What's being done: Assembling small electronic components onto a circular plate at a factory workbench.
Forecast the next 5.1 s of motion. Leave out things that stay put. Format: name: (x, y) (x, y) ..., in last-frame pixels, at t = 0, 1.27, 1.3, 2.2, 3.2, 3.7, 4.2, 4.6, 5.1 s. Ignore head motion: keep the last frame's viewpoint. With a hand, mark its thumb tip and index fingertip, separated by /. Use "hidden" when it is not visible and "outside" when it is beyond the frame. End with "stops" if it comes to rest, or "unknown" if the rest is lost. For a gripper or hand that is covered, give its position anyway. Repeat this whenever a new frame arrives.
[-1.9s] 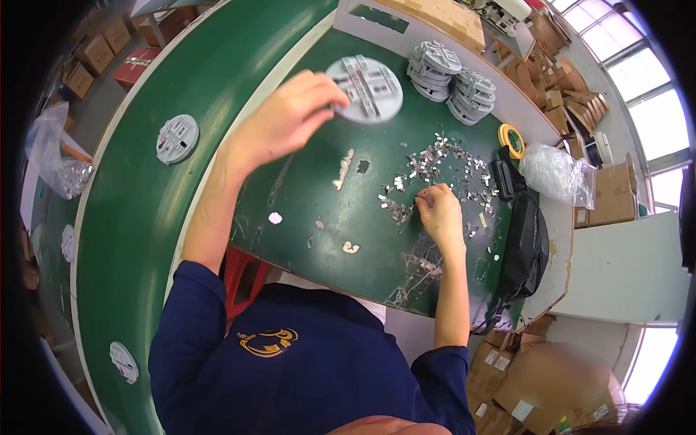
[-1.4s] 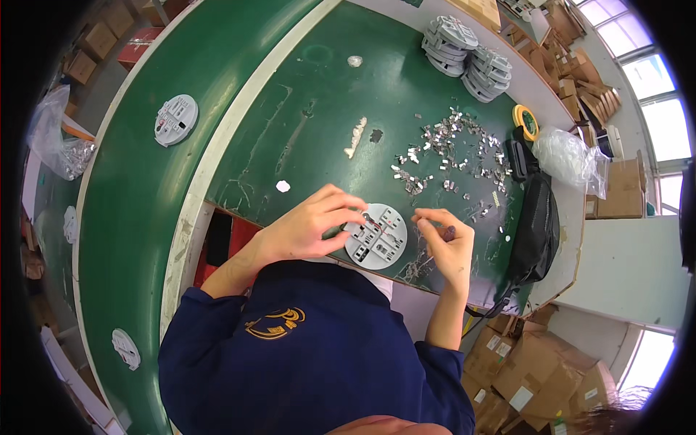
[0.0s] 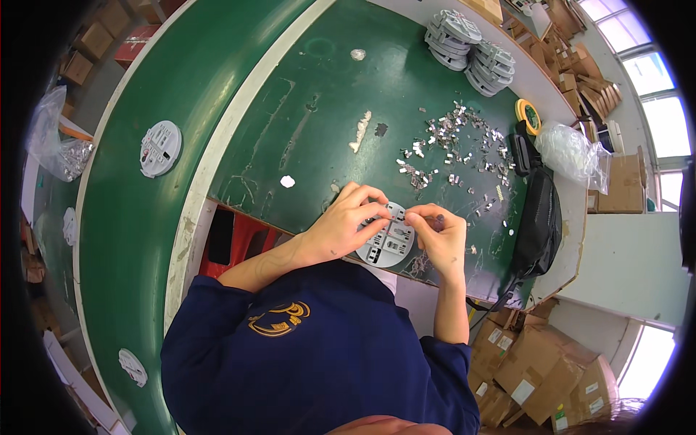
small screwdriver: (437, 223) (395, 244) (395, 244) (449, 230) (440, 225) (437, 223) (425, 246) (423, 250) (417, 238)
small metal clip: (403, 216) (382, 223) (382, 223) hidden hidden hidden hidden hidden hidden
small metal clip: hidden hidden hidden hidden hidden (417, 205) (395, 226) (395, 227) (389, 225)
left hand: (383, 224)/(385, 218) (377, 224)/(381, 217) (377, 223)/(381, 217) (381, 270)/(387, 204) unknown
right hand: (409, 214)/(407, 213) (386, 229)/(389, 227) (386, 229)/(389, 227) (443, 205)/(423, 239) (455, 184)/(446, 195) (420, 212)/(419, 201) (401, 231)/(405, 225) (399, 233)/(402, 229) (396, 228)/(397, 223)

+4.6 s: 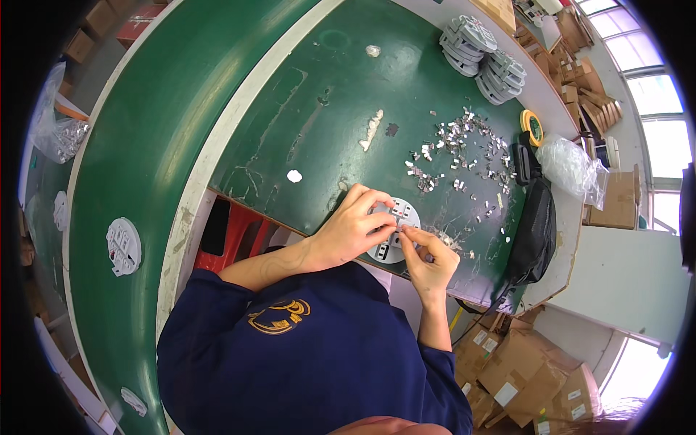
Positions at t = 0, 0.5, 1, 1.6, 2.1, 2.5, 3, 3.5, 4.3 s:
round gray plastic plate: (391, 229) (389, 230) (387, 229) (390, 231) (391, 229) (383, 222) (207, 60) (193, 85) (193, 85)
small screwdriver: (425, 252) (420, 241) (409, 232) (473, 249) (436, 249) (447, 226) (435, 231) (427, 236) (427, 246)
left hand: (390, 232)/(391, 224) (385, 229)/(384, 222) (382, 225)/(382, 219) (388, 250)/(396, 202) (382, 264)/(394, 197) (375, 250)/(380, 180) (262, 78)/(215, 59) (338, 130)/(328, 101) outside
right hand: (402, 235)/(406, 231) (400, 230)/(402, 224) (396, 226)/(397, 221) (447, 217)/(431, 245) (434, 222)/(409, 244) (504, 201)/(486, 229) (481, 201)/(473, 228) (468, 203)/(463, 229) (467, 213)/(462, 237)

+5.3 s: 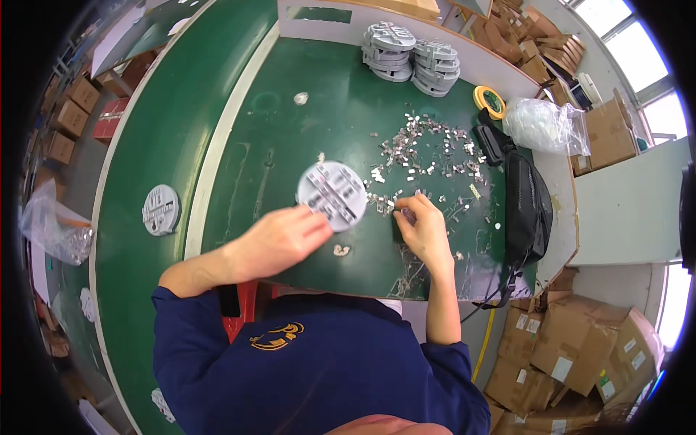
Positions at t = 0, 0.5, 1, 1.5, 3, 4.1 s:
round gray plastic plate: (332, 196) (329, 271) (344, 280) (336, 274) (320, 270) (313, 277)
small screwdriver: (408, 215) (402, 225) (426, 215) (417, 237) (378, 267) (386, 251)
small metal clip: hidden (385, 219) (394, 209) (378, 241) (355, 255) hidden
left hand: (309, 239)/(324, 230) (346, 267)/(335, 217) (356, 289)/(362, 229) (351, 265)/(354, 256) (346, 263)/(346, 256) (349, 273)/(345, 245)
right hand: (399, 214)/(399, 204) (391, 223)/(393, 216) (400, 213)/(400, 209) (382, 239)/(380, 234) (362, 258)/(360, 254) (366, 243)/(370, 251)

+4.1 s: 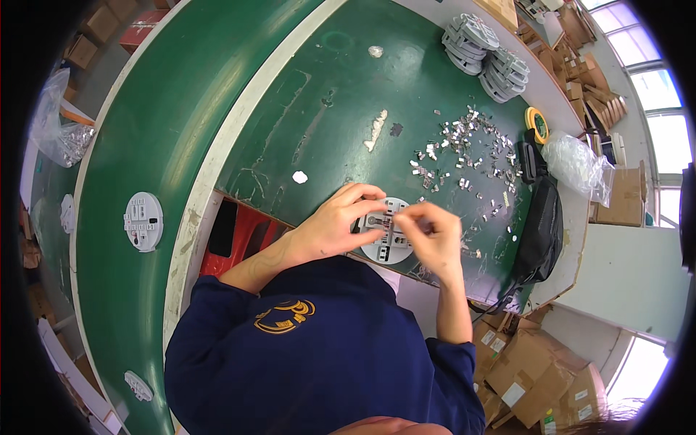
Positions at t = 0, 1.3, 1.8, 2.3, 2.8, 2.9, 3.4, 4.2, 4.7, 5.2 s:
round gray plastic plate: (386, 231) (391, 225) (391, 224) (392, 225) (388, 224) (388, 225) (385, 225) (386, 225) (387, 222) (195, 67)
small screwdriver: (426, 226) (438, 209) (436, 242) (426, 248) (417, 238) (412, 237) (391, 221) (464, 246) (442, 224) (425, 236)
small metal clip: hidden (419, 197) (406, 226) (397, 232) (395, 224) (393, 223) hidden hidden hidden hidden
left hand: (379, 238)/(384, 207) (385, 260)/(391, 193) (386, 231)/(387, 223) (386, 232)/(384, 225) (381, 227)/(383, 221) (381, 226)/(382, 220) (379, 224)/(379, 216) (388, 253)/(392, 197) (384, 256)/(389, 191) (244, 81)/(190, 63)
right hand: (408, 212)/(409, 222) (426, 199)/(426, 190) (405, 235)/(409, 229) (400, 236)/(406, 233) (401, 228)/(405, 224) (400, 227)/(402, 223) (399, 225)/(397, 219) (460, 218)/(433, 247) (432, 196)/(415, 232) (467, 217)/(449, 249)

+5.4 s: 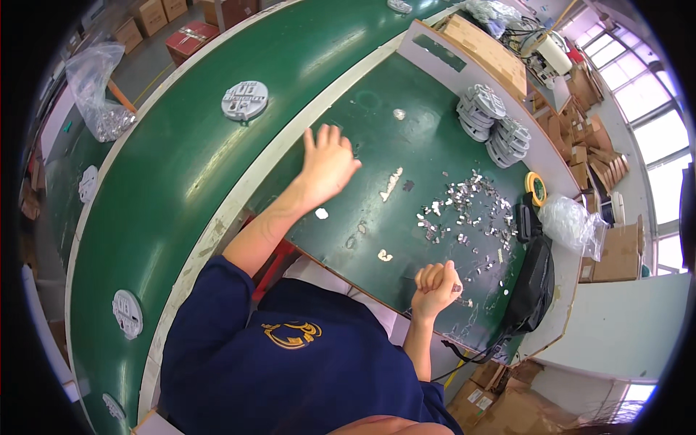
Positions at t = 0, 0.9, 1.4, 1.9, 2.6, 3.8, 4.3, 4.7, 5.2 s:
round gray plastic plate: (488, 101) (494, 110) (404, 243) (389, 265) (391, 266) (393, 273) stops
small screwdriver: (455, 288) (469, 279) (450, 256) (457, 263) (457, 259) (437, 287) (423, 294) (421, 290) (408, 285)
small metal clip: hidden hidden hidden hidden (445, 246) (406, 273) (402, 274) (398, 274) (391, 269)
left hand: (355, 167)/(341, 139) (488, 139)/(479, 88) (383, 276)/(413, 218) (372, 298)/(395, 245) (374, 299)/(395, 245) (392, 278)/(395, 267) unknown
right hand: (451, 261)/(436, 288) (464, 263)/(465, 264) (441, 245)/(443, 239) (450, 252)/(453, 244) (448, 248)/(450, 241) (410, 277)/(412, 271) (401, 279)/(407, 275) (401, 278)/(405, 274) (395, 274)/(398, 270)

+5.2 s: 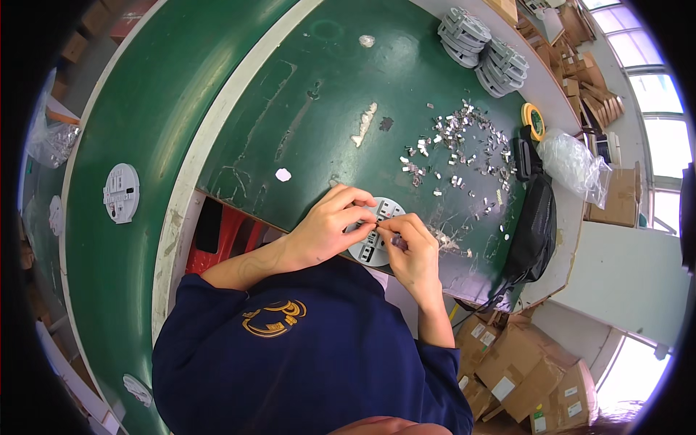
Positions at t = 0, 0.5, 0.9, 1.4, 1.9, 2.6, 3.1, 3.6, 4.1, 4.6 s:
round gray plastic plate: (375, 232) (376, 231) (379, 232) (379, 232) (311, 155) (157, 112) stops
round gray plastic plate: hidden hidden hidden hidden hidden outside outside (387, 230) (391, 238) (389, 239)
small screwdriver: (399, 243) (395, 237) (473, 241) (435, 259) (447, 242) hidden hidden (471, 214) (449, 239) (432, 238)
small metal clip: hidden hidden hidden hidden hidden hidden (450, 181) (446, 191) (413, 222) (401, 227)
left hand: (368, 227)/(370, 221) (367, 225)/(371, 218) (370, 264)/(389, 200) (371, 265)/(384, 195) (313, 192)/(286, 113) outside outside (335, 229)/(346, 224) (378, 247)/(393, 221) (387, 236)/(390, 231)
right hand: (383, 231)/(385, 226) (378, 227)/(383, 223) (446, 212)/(431, 240) (427, 224)/(408, 251) (500, 232)/(474, 257) (486, 213)/(467, 233) (454, 186)/(459, 183) (447, 195)/(450, 190) (416, 226)/(416, 220) (407, 231)/(405, 226)

